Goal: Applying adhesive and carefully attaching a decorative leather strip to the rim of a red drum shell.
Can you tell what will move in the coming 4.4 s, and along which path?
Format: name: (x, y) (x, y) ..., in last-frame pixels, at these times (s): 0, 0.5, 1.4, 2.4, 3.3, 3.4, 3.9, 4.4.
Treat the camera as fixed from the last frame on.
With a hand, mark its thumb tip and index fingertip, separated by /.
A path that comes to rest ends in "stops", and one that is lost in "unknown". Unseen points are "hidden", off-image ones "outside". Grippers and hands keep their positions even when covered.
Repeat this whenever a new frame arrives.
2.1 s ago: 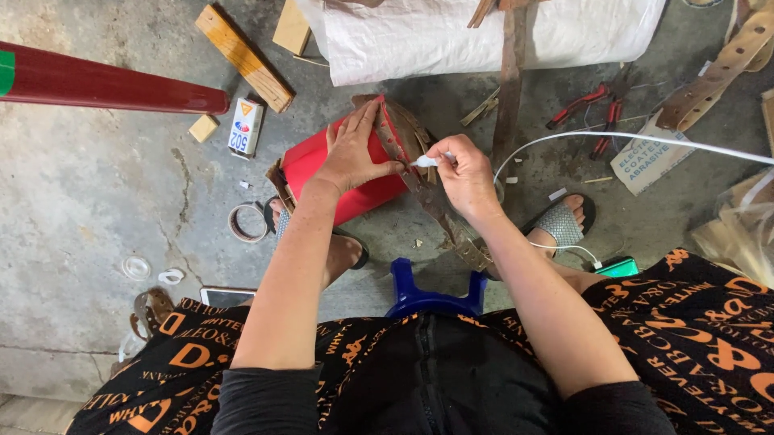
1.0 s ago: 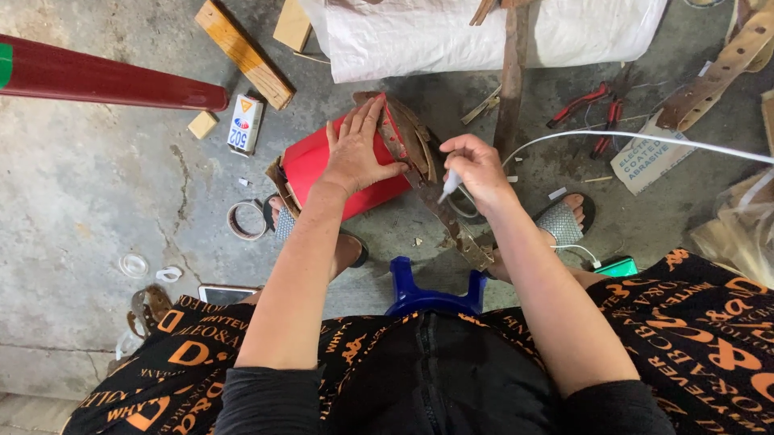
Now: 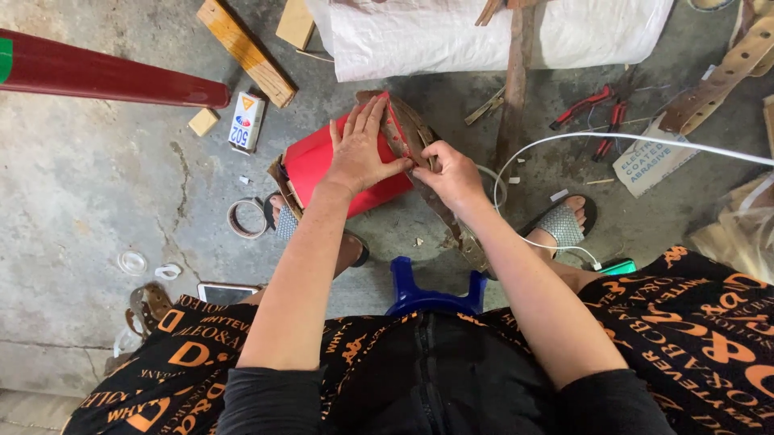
left hand: (413, 166)/(383, 97) (409, 165)/(382, 99) (412, 172)/(385, 97) (407, 159)/(380, 86) (407, 166)/(379, 90) (408, 166)/(381, 90) (397, 172)/(371, 103) (395, 167)/(371, 103)
right hand: (414, 176)/(424, 158) (414, 187)/(430, 168) (420, 178)/(434, 163) (423, 183)/(424, 165) (415, 178)/(418, 157) (415, 175)/(418, 158) (407, 193)/(408, 174) (408, 186)/(409, 173)

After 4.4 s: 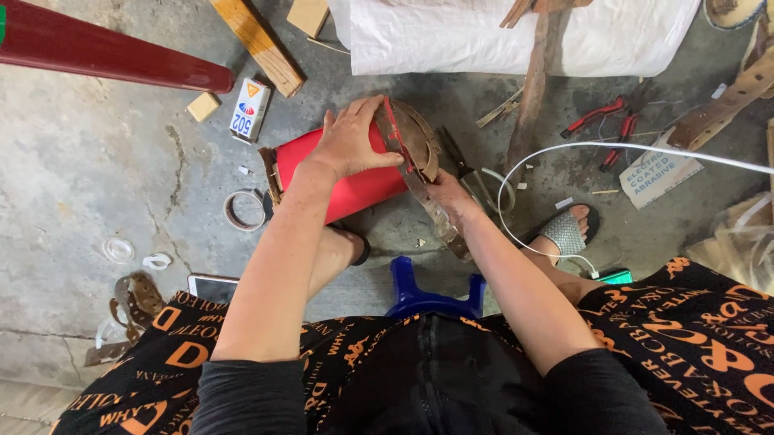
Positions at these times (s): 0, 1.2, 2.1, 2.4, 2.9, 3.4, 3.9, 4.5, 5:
red drum shell with leather ends: (346, 164) (343, 163) (343, 163) (343, 162) (340, 161) (341, 160) (342, 157) (343, 153) (333, 147)
long perforated brown leather strip: (418, 190) (417, 189) (418, 191) (417, 188) (412, 179) (411, 174) (410, 171) (408, 168) (402, 169)
small white glue bottle: hidden (474, 205) (463, 220) (460, 226) (450, 229) hidden hidden hidden (444, 227)
left hand: (404, 164)/(381, 97) (402, 159)/(379, 97) (402, 159)/(378, 95) (402, 158)/(379, 94) (398, 154)/(374, 89) (401, 155)/(384, 99) (398, 156)/(391, 112) (402, 175)/(383, 102) (385, 157)/(369, 86)
right hand: (413, 184)/(414, 170) (450, 156)/(449, 159) (419, 194)/(425, 194) (417, 195)/(426, 193) (411, 187)/(432, 177) (409, 184)/(423, 162) (411, 182)/(424, 162) (407, 179)/(421, 161) (402, 190)/(409, 174)

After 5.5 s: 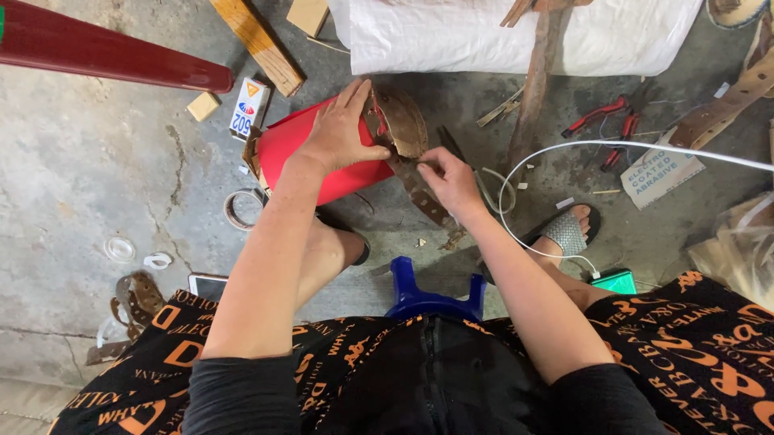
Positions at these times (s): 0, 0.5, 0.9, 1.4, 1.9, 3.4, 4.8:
long perforated brown leather strip: (405, 173) (406, 178) (409, 177) (407, 178) (404, 177) (402, 181) (384, 181)
left hand: (384, 156)/(368, 80) (383, 160)/(371, 79) (388, 159)/(372, 81) (387, 159)/(368, 80) (392, 161)/(365, 78) (390, 156)/(361, 82) (265, 149)/(228, 142)
right hand: (423, 170)/(422, 162) (420, 177)/(416, 171) (418, 178)/(413, 169) (427, 168)/(437, 127) (424, 168)/(425, 133) (443, 126)/(439, 112) (400, 149)/(413, 133)

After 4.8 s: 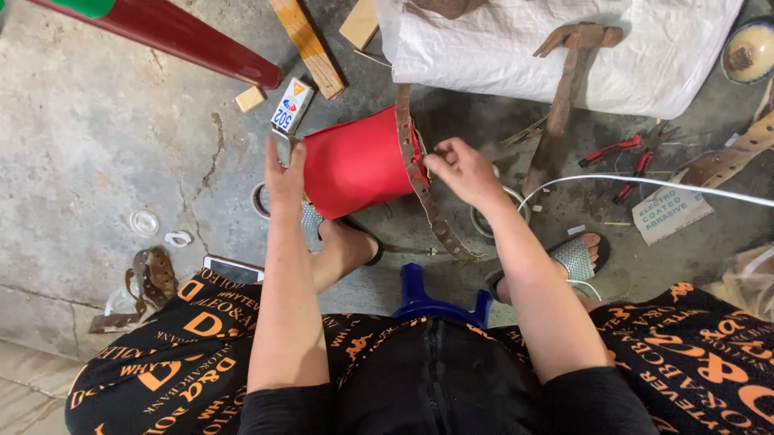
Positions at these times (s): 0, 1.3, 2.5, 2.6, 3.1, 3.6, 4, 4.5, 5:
red drum shell with leather ends: (358, 162) (361, 164) (333, 163) (332, 161) (374, 152) (406, 148) (382, 159) (377, 177) (377, 177)
long perforated brown leather strip: (418, 181) (475, 104) (455, 52) stops
left hand: (301, 146)/(267, 136) (282, 153)/(300, 153) (245, 159)/(284, 162) (241, 159)/(282, 165) (316, 131)/(328, 137) (351, 149)/(356, 159) (318, 149)/(326, 153) (239, 176)/(247, 150) (255, 346)/(249, 270)
right hand: (427, 162)/(439, 150) (473, 138)/(477, 138) (372, 170)/(381, 144) (370, 168)/(373, 140) (375, 177)/(384, 143) (383, 182)/(384, 145) (344, 228)/(348, 171) (346, 161)/(344, 134) (496, 34)/(509, 5)

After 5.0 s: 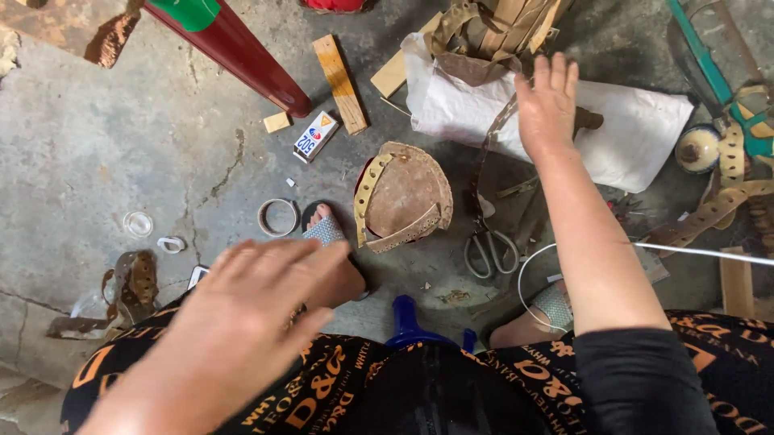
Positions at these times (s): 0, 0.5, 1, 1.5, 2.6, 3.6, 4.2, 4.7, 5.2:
long perforated brown leather strip: (503, 115) (512, 129) (533, 123) (527, 25) (354, 138) (383, 266) (394, 262) (391, 263) (386, 263)
left hand: (326, 315)/(337, 241) (372, 292)/(391, 241) (396, 267)/(413, 220) (397, 182)/(384, 76) (325, 167)/(332, 148) (360, 232)/(357, 216) (374, 244)/(356, 224) (369, 246)/(354, 226) (364, 245)/(349, 225)
right hand: (515, 90)/(526, 70) (530, 118)/(528, 111) (547, 104)/(544, 116) outside (439, 142)/(438, 134) (445, 162)/(445, 155) stops

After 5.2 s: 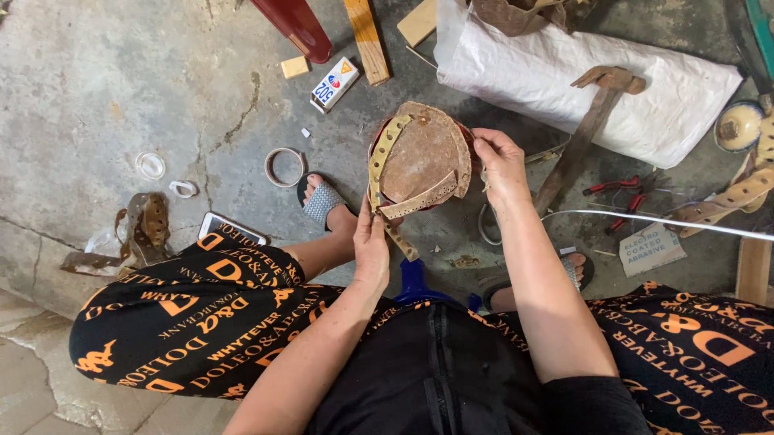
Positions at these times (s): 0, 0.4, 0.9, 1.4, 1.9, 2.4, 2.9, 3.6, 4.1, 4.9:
red drum shell with leather ends: (420, 160) (420, 160) (420, 160) (418, 156) (415, 159) (409, 157) (407, 150) stops
long perforated brown leather strip: (399, 239) (411, 234) (423, 224) (437, 211) (437, 214) (432, 209) (429, 205) stops
left hand: (377, 218)/(364, 195) (388, 217)/(375, 195) (405, 222)/(383, 198) (421, 212)/(375, 189) (418, 216)/(379, 190) (415, 214)/(393, 197) (415, 209)/(386, 193) (417, 203)/(378, 187) (421, 205)/(384, 184) (412, 210)/(386, 192)
right hand: (475, 143)/(475, 132) (474, 143)/(475, 133) (473, 142)/(473, 132) (472, 153)/(472, 140) (464, 161)/(467, 150) (460, 170)/(466, 165) (454, 181)/(460, 176) (452, 187)/(456, 179) (461, 183)/(461, 176) (460, 184)/(469, 150)

